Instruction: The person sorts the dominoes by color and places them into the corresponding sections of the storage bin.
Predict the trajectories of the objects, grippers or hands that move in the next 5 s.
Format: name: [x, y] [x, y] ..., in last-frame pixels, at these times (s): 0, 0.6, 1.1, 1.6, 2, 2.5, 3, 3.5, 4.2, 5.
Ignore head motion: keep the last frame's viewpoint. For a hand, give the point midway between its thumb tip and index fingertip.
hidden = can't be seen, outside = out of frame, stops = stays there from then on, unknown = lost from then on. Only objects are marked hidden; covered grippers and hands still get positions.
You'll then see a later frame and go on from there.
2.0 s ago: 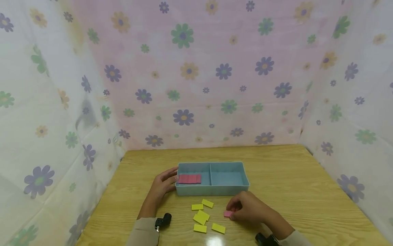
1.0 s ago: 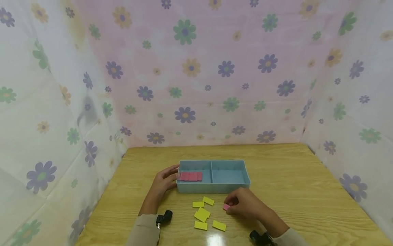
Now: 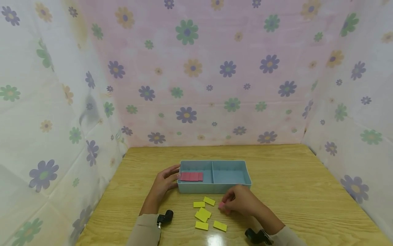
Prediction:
pink domino: [222, 205] [216, 187] [212, 172] [210, 168] [209, 167] [209, 168] [207, 176] stops
right hand: [225, 207] [220, 185] [216, 170] [214, 166] [214, 166] [213, 166] [214, 165] [203, 162] [192, 173] [192, 175]

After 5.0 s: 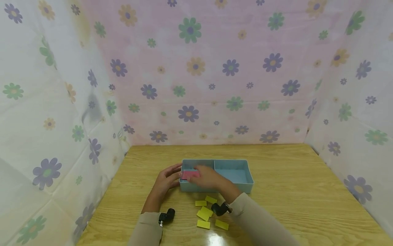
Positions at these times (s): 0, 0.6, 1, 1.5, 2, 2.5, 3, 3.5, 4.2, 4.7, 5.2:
left hand: [185, 169] [185, 169] [185, 168] [185, 169] [185, 169] [184, 169] [185, 169] [181, 170] [199, 201] [206, 205] [208, 205]
right hand: [194, 174] [192, 175] [206, 166] [249, 158] [249, 165] [250, 169] stops

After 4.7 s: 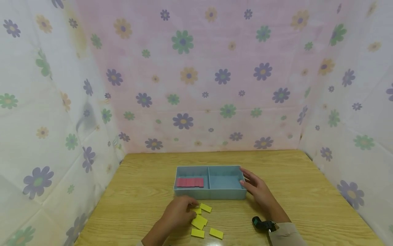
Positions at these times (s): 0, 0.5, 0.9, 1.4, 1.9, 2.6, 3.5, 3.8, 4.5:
yellow domino: [196, 211] [196, 211] [196, 211] [196, 210] [203, 204] [212, 190] [224, 173] [231, 174] [235, 176]
left hand: [200, 212] [202, 212] [201, 212] [201, 212] [208, 207] [216, 191] [228, 173] [234, 173] [239, 176]

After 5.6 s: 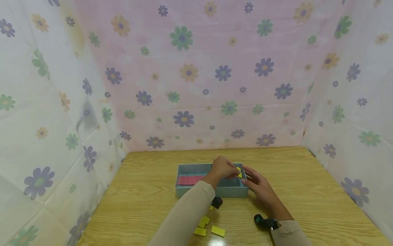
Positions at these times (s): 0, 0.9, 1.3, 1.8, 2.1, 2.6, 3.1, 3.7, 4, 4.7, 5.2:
yellow domino: [239, 173] [239, 182] stops
left hand: [243, 173] [240, 166] [243, 167] [247, 173] [248, 174] [241, 171] [224, 170] [216, 194] [216, 200] [213, 207] [214, 208]

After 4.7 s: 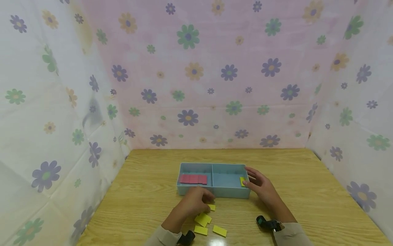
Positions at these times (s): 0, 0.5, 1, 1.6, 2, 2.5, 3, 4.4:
yellow domino: [211, 206] [211, 207] [211, 207] [214, 204] [216, 202] [218, 194] [220, 187] [232, 172]
left hand: [216, 207] [217, 208] [217, 209] [219, 206] [222, 202] [223, 194] [225, 188] [237, 171]

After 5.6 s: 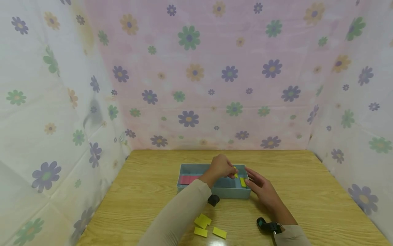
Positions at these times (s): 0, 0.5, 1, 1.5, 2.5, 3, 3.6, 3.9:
yellow domino: [235, 173] [235, 173] [237, 182] stops

